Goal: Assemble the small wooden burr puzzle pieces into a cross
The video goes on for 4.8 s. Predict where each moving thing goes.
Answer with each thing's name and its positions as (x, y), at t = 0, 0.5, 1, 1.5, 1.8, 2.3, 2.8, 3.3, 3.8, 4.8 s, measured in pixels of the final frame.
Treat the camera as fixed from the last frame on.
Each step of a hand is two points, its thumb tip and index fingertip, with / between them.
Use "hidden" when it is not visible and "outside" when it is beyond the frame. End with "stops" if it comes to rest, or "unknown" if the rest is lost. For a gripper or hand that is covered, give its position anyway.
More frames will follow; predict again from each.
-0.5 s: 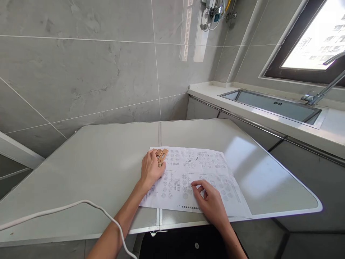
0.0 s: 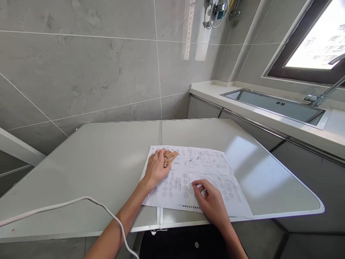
flat wooden piece with closed slot: (171, 158) (192, 175) stops
flat wooden piece with wide notch: (168, 155) (187, 171) stops
flat wooden piece with narrow notch: (166, 153) (180, 166) stops
left hand: (169, 163)/(168, 152) (187, 185)/(190, 165) (175, 174)/(177, 163) (172, 168)/(175, 163) (181, 172)/(183, 169) (192, 183)/(191, 165) (194, 184)/(193, 165) (193, 184)/(191, 164) (193, 184)/(191, 164) (192, 183)/(188, 164)

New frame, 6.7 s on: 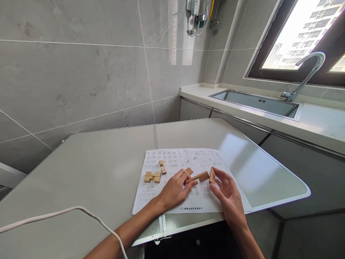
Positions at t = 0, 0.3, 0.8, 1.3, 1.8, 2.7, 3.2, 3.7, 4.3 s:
flat wooden piece with closed slot: (212, 176) (212, 178) (212, 176) (210, 177) (210, 178) (208, 180) (206, 180) (204, 181) (203, 182)
flat wooden piece with wide notch: (198, 178) (199, 176) (200, 183) (197, 184) (197, 184) (195, 185) (195, 186) stops
left hand: (195, 182)/(192, 186) (193, 178)/(191, 187) (196, 184)/(196, 193) (193, 183)/(198, 194) (193, 183)/(193, 193) (192, 183)/(196, 195) (192, 183)/(197, 194) (191, 182)/(196, 193) (192, 182)/(188, 192)
right hand: (212, 183)/(216, 171) (217, 182)/(212, 171) (222, 181)/(211, 174) (218, 184)/(210, 174) (217, 185)/(210, 174) (215, 189)/(209, 175) (213, 191)/(207, 175) (209, 192)/(205, 176) (206, 195)/(204, 177)

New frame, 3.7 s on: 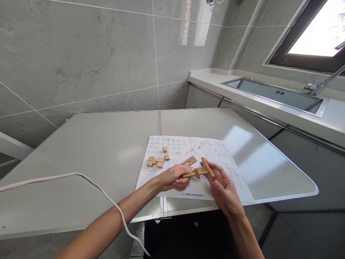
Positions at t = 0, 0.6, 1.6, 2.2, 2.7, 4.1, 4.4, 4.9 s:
flat wooden piece with closed slot: (208, 169) (207, 170) (206, 172) (205, 174) (201, 176) (191, 158) (183, 151) (184, 151)
flat wooden piece with wide notch: (196, 173) (195, 173) (195, 174) (196, 175) (197, 177) (190, 160) (182, 152) (182, 152)
left hand: (193, 169)/(198, 180) (195, 170)/(190, 179) (195, 171)/(188, 179) (195, 171)/(189, 181) (197, 173)/(197, 184) (188, 157)/(189, 170) (180, 150)/(179, 163) (181, 152)/(180, 163)
right hand: (212, 181)/(209, 165) (209, 183)/(208, 165) (209, 187)/(208, 166) (207, 188)/(206, 166) (204, 190)/(203, 165) (212, 178)/(208, 163) (196, 172)/(191, 162) (190, 169)/(186, 165)

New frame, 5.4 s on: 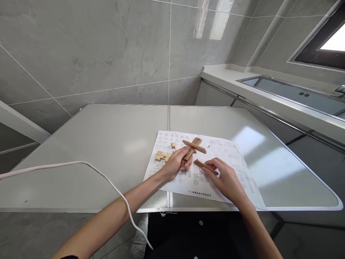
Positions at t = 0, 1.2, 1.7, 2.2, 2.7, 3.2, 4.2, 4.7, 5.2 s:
flat wooden piece with closed slot: (195, 147) (200, 154) (199, 155) (205, 167) (205, 169) (208, 171) (232, 152) (240, 144) (239, 146)
flat wooden piece with wide notch: (192, 148) (199, 158) (200, 160) (205, 166) (205, 169) (210, 170) (232, 151) (241, 144) (240, 146)
flat wooden piece with narrow notch: (205, 168) (219, 157) (212, 158) (207, 161) (207, 163) (210, 168) (232, 151) (240, 145) (239, 146)
left hand: (192, 148)/(194, 157) (199, 158)/(206, 163) (200, 160)/(207, 166) (208, 177)/(212, 182) (208, 181)/(209, 186) (206, 178)/(208, 189) (208, 170)/(205, 179) stops
right hand: (203, 168)/(205, 169) (228, 163)/(221, 161) (223, 164)/(218, 162) (215, 167)/(209, 163) (212, 169)/(205, 165) (213, 175)/(206, 173) unknown

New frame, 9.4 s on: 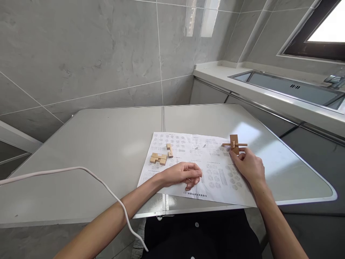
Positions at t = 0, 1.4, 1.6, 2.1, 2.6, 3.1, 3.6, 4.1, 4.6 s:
pale notched wooden block: (170, 150) (170, 150) (170, 150) (170, 150) (170, 150) (167, 150) (184, 151) (195, 140) (197, 138)
pale notched wooden block: (160, 156) (160, 156) (160, 156) (160, 156) (160, 156) (160, 157) (160, 161) (180, 155) (180, 155)
pale notched wooden block: (158, 160) (158, 160) (158, 160) (158, 160) (158, 160) (159, 162) (160, 165) (180, 159) (181, 159)
left hand: (206, 174)/(200, 179) (157, 151)/(157, 150) (157, 151)/(157, 150) (157, 152)/(157, 150) (153, 151)/(157, 153) (156, 157)/(156, 157) (165, 169)/(158, 163) (185, 164)/(178, 159) (186, 163)/(179, 158)
right hand: (231, 152)/(236, 154) (202, 173)/(202, 177) (202, 172)/(202, 177) (201, 174)/(201, 178) (197, 173)/(196, 178) (172, 160)/(167, 153) (188, 154)/(188, 154) (196, 141)/(191, 141) (198, 139)/(195, 139)

